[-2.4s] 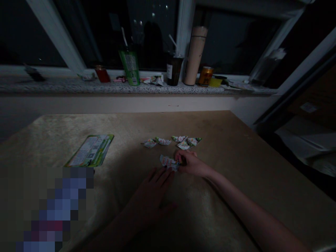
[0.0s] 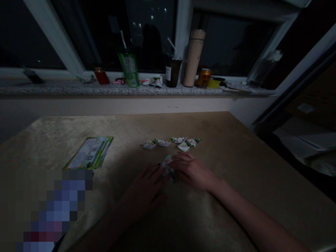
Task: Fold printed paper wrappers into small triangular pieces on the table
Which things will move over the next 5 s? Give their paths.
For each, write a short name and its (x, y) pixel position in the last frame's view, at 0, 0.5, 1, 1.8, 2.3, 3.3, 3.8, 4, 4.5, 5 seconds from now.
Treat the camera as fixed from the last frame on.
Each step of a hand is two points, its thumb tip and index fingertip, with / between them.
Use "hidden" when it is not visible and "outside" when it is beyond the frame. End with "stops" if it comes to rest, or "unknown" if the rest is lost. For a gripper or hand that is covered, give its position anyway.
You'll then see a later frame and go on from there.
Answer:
left hand: (165, 195)/(172, 177) (165, 193)/(168, 173) (162, 184)/(166, 169) (153, 178)/(163, 172) (161, 173)/(162, 172) (161, 167)/(161, 168) (166, 178)/(166, 166) (179, 200)/(172, 176) (177, 204)/(171, 174) (176, 205)/(173, 172)
right hand: (177, 174)/(166, 168) (176, 175)/(166, 167) (173, 178)/(168, 172) (171, 178)/(166, 173) (169, 178)/(167, 173) (169, 167)/(171, 166) stops

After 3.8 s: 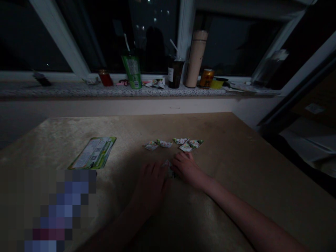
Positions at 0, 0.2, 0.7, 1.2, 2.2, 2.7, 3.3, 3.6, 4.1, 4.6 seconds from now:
left hand: (168, 179)/(168, 167) (181, 201)/(174, 177) (179, 206)/(174, 175) (178, 207)/(175, 173) (180, 205)/(175, 173) (180, 202)/(177, 173) (179, 199)/(175, 172) (180, 202)/(174, 171) (178, 200)/(174, 172) (174, 201)/(167, 176)
right hand: (171, 166)/(172, 167) (171, 168)/(172, 167) (171, 168)/(171, 166) (172, 168)/(172, 167) (183, 169)/(180, 167) (183, 168)/(179, 167) (180, 169)/(179, 167) (180, 173)/(174, 170) (175, 182)/(171, 174) (174, 182)/(170, 174)

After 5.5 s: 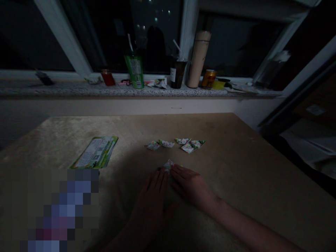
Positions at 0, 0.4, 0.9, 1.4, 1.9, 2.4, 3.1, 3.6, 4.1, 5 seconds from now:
left hand: (175, 201)/(170, 175) (170, 192)/(168, 172) (170, 197)/(164, 172) (169, 199)/(161, 173) (166, 193)/(159, 170) (161, 178)/(162, 162) (170, 192)/(174, 172) (172, 199)/(175, 175) (174, 201)/(176, 176) (177, 203)/(179, 175)
right hand: (174, 185)/(168, 173) (175, 185)/(168, 173) (173, 185)/(168, 174) (174, 185)/(169, 174) (174, 185)/(168, 173) (176, 184)/(170, 169) (178, 190)/(168, 182) (187, 197)/(173, 185) (189, 176)/(183, 176) (181, 179)/(175, 169)

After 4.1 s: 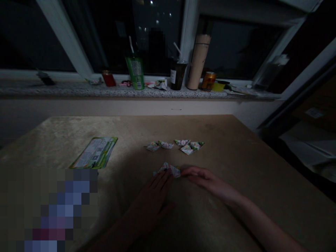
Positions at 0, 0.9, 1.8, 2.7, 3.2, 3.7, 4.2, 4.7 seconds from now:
left hand: (173, 203)/(175, 177) (175, 205)/(178, 176) (178, 208)/(179, 176) (181, 206)/(178, 175) (181, 207)/(178, 175) (182, 205)/(179, 176) (181, 205)/(179, 175) (164, 177)/(166, 172)
right hand: (188, 178)/(182, 177) (179, 181)/(174, 171) (182, 183)/(177, 173) (181, 181)/(174, 171) (181, 180)/(175, 170) (183, 180)/(178, 175) (183, 179)/(179, 177) (179, 184)/(171, 177)

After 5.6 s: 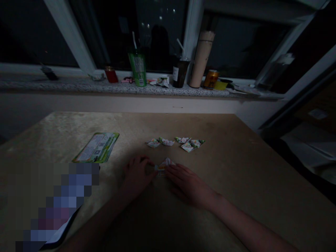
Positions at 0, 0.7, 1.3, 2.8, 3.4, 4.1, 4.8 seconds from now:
left hand: (155, 170)/(152, 166) (155, 171)/(154, 165) (157, 171)/(157, 168) (166, 188)/(170, 172) (164, 179)/(167, 169) (161, 175)/(167, 170) (165, 169)/(167, 168)
right hand: (172, 189)/(164, 173) (171, 193)/(164, 175) (171, 194)/(164, 175) (172, 193)/(163, 176) (180, 178)/(179, 166) (180, 173)/(178, 174) (176, 171)/(178, 171)

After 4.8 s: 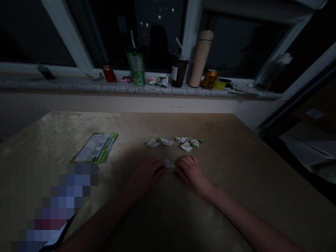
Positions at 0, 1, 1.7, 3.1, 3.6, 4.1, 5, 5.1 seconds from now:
left hand: (164, 169)/(166, 168) (163, 164)/(165, 159) (161, 164)/(164, 156) (176, 203)/(166, 173) (177, 204)/(170, 173) (176, 204)/(170, 172) (177, 201)/(170, 172) (177, 201)/(170, 172)
right hand: (175, 171)/(177, 170) (172, 166)/(171, 166) (173, 177)/(163, 172) (171, 180)/(164, 173) (177, 177)/(172, 175) (180, 176)/(176, 176) stops

